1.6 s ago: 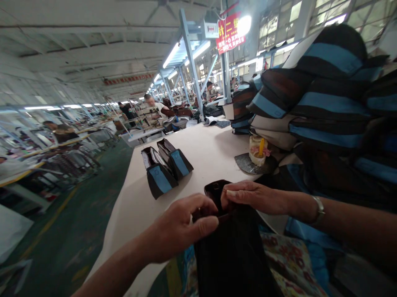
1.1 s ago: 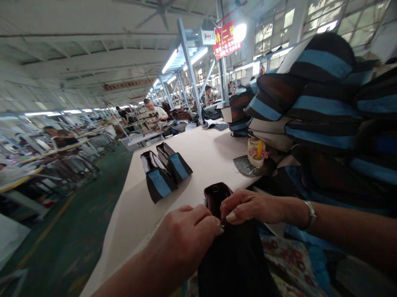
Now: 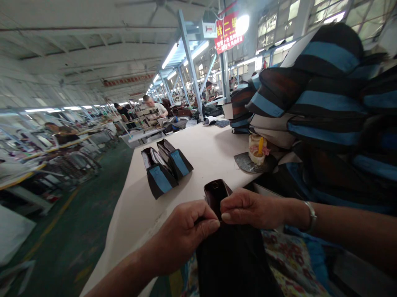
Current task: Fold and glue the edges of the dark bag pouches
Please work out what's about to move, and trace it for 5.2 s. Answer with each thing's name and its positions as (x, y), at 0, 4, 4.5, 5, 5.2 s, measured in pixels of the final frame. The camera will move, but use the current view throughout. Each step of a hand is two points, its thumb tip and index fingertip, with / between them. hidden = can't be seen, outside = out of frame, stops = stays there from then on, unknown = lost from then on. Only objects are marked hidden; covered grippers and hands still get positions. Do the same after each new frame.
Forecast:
black pouch with blue stripe and grey side: (174, 159) (167, 154) (185, 179) (197, 197) (201, 213)
left hand: (221, 223)/(213, 232) (176, 153)/(173, 152) (211, 196)/(204, 186) (205, 204)/(198, 190) (211, 197)/(207, 192)

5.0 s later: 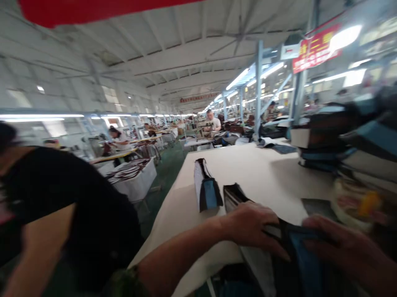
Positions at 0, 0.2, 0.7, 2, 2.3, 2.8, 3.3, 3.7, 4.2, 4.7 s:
black pouch with blue stripe and grey side: (273, 243) (290, 279) (330, 290) (319, 291) outside outside outside outside outside outside
left hand: (291, 264)/(277, 236) (320, 271)/(299, 251) outside/(337, 276) (324, 247)/(313, 268) (341, 260)/(299, 264) outside (329, 239)/(313, 250) (322, 294)/(298, 285) outside outside

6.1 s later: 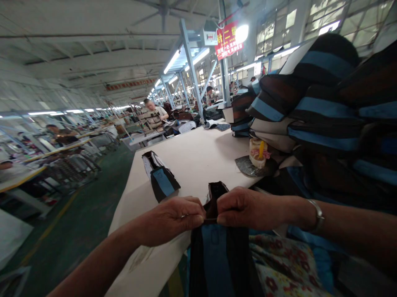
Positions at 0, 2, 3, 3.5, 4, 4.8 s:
black pouch with blue stripe and grey side: (220, 246) (244, 210) (225, 239) (223, 238) (225, 243) (243, 234)
right hand: (220, 226)/(238, 226) (256, 218)/(241, 200) (234, 216)/(231, 212) (230, 217)/(227, 209) (235, 222)/(238, 226) (230, 209)/(234, 208)

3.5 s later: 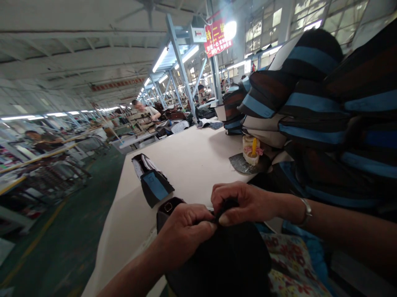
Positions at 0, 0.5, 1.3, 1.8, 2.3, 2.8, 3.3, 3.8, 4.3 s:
black pouch with blue stripe and grey side: (215, 252) (218, 258) (236, 249) (190, 258) (202, 258) (212, 252) (214, 255) (213, 257) (218, 264)
left hand: (215, 226)/(212, 238) (218, 222)/(204, 243) (211, 221)/(207, 234) (162, 227)/(164, 227) (196, 242)/(192, 241) (194, 233)/(195, 240) (196, 234)/(200, 241) (198, 235)/(197, 246) (210, 241)/(202, 260)
right hand: (222, 227)/(219, 217) (228, 232)/(232, 235) (221, 220)/(226, 218) (192, 249)/(195, 219) (200, 257)/(201, 233) (211, 227)/(204, 223) (206, 218)/(209, 224) (208, 230)/(209, 234) (214, 230)/(214, 235)

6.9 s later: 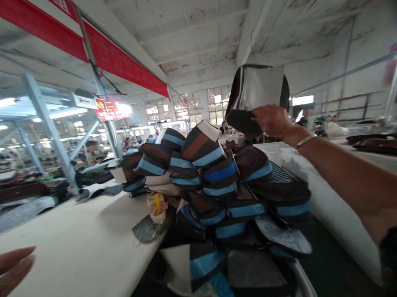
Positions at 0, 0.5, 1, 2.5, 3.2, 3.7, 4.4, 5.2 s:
black pouch with blue stripe and grey side: (257, 99) (243, 148) hidden hidden hidden hidden hidden hidden
right hand: (253, 117)/(257, 117) (237, 160)/(239, 160) (137, 250)/(131, 247) outside outside outside outside outside

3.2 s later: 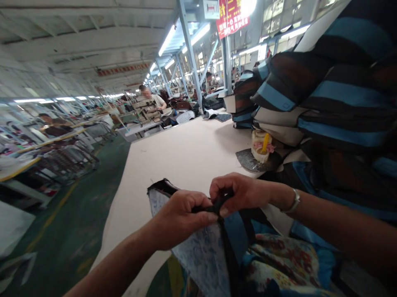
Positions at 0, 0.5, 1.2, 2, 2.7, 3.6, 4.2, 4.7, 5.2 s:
black pouch with blue stripe and patterned side: (202, 235) (212, 252) (222, 257) (225, 283) outside outside outside (224, 296) (227, 287)
left hand: (218, 218)/(209, 223) (227, 235)/(219, 238) (224, 239)/(223, 248) (249, 259)/(219, 273) (250, 267)/(243, 282) outside/(213, 285) (209, 269)/(201, 275) (217, 252)/(203, 266) (211, 249)/(212, 265)
right hand: (224, 222)/(217, 205) (232, 237)/(230, 227) (243, 241)/(237, 230) (254, 266)/(250, 263) (268, 276)/(288, 282) outside/(202, 257) outside/(216, 250) (218, 253)/(219, 250) (224, 237)/(221, 239)

